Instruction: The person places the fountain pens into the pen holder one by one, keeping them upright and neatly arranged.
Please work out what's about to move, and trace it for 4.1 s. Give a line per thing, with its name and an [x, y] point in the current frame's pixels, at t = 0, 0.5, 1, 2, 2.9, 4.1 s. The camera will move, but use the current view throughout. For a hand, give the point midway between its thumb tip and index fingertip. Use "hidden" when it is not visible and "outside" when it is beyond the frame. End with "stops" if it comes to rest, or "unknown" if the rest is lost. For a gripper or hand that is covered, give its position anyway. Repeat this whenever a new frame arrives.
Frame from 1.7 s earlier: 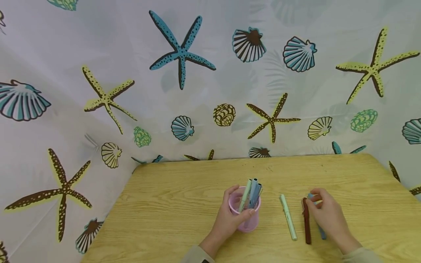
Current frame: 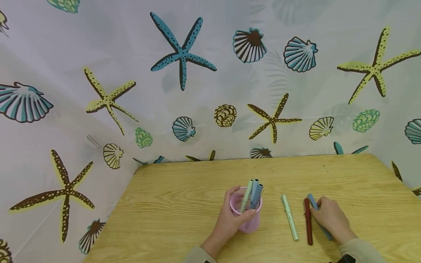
blue fountain pen: [320, 217] [321, 216] [322, 210] [311, 202] [291, 191] [270, 187]
right hand: [294, 200] [294, 198] [296, 193] [286, 183] [272, 178] [254, 177]

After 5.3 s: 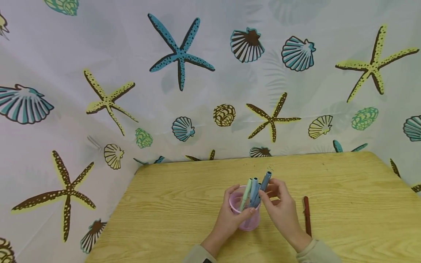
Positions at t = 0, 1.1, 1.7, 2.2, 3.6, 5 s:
blue fountain pen: [261, 191] [256, 198] stops
right hand: [247, 181] [244, 188] [252, 186] [259, 184] [284, 181] [285, 198]

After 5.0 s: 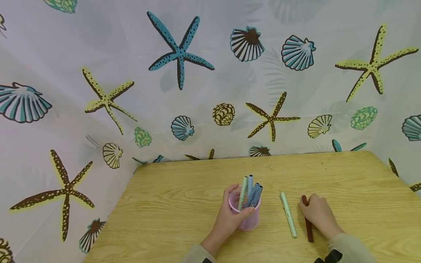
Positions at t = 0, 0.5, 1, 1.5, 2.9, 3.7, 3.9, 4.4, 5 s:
dark red fountain pen: [307, 218] [308, 219] [310, 215] [309, 208] [293, 193] [277, 190] [271, 188] [258, 189] [247, 197]
right hand: [284, 198] [285, 197] [286, 191] [287, 184] [276, 176] [264, 175] [260, 175] [246, 176] [232, 185]

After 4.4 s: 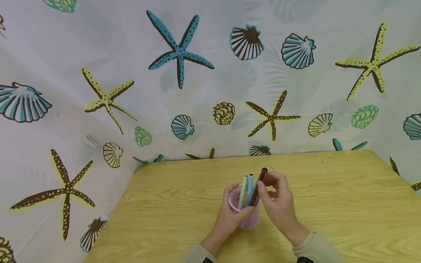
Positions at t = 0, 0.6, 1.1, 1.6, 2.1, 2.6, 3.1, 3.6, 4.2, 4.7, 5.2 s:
dark red fountain pen: [258, 188] [247, 196] [242, 200] stops
right hand: [245, 175] [232, 185] [226, 189] [225, 191] [234, 187] [245, 184] [255, 183] [260, 183] [266, 191] [264, 198] [265, 200]

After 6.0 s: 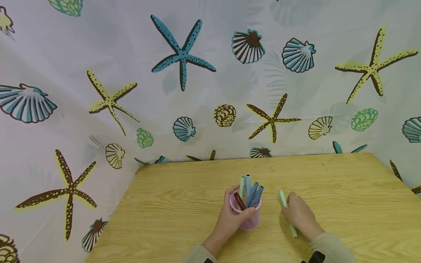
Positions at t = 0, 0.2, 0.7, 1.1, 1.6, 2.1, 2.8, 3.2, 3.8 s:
pale green fountain pen: [288, 213] [287, 211] [282, 206] [278, 199] [272, 186] [264, 182] [256, 193] [243, 206] [243, 206]
right hand: [268, 198] [267, 196] [262, 190] [259, 184] [256, 176] [250, 174] [242, 186] [244, 194] unknown

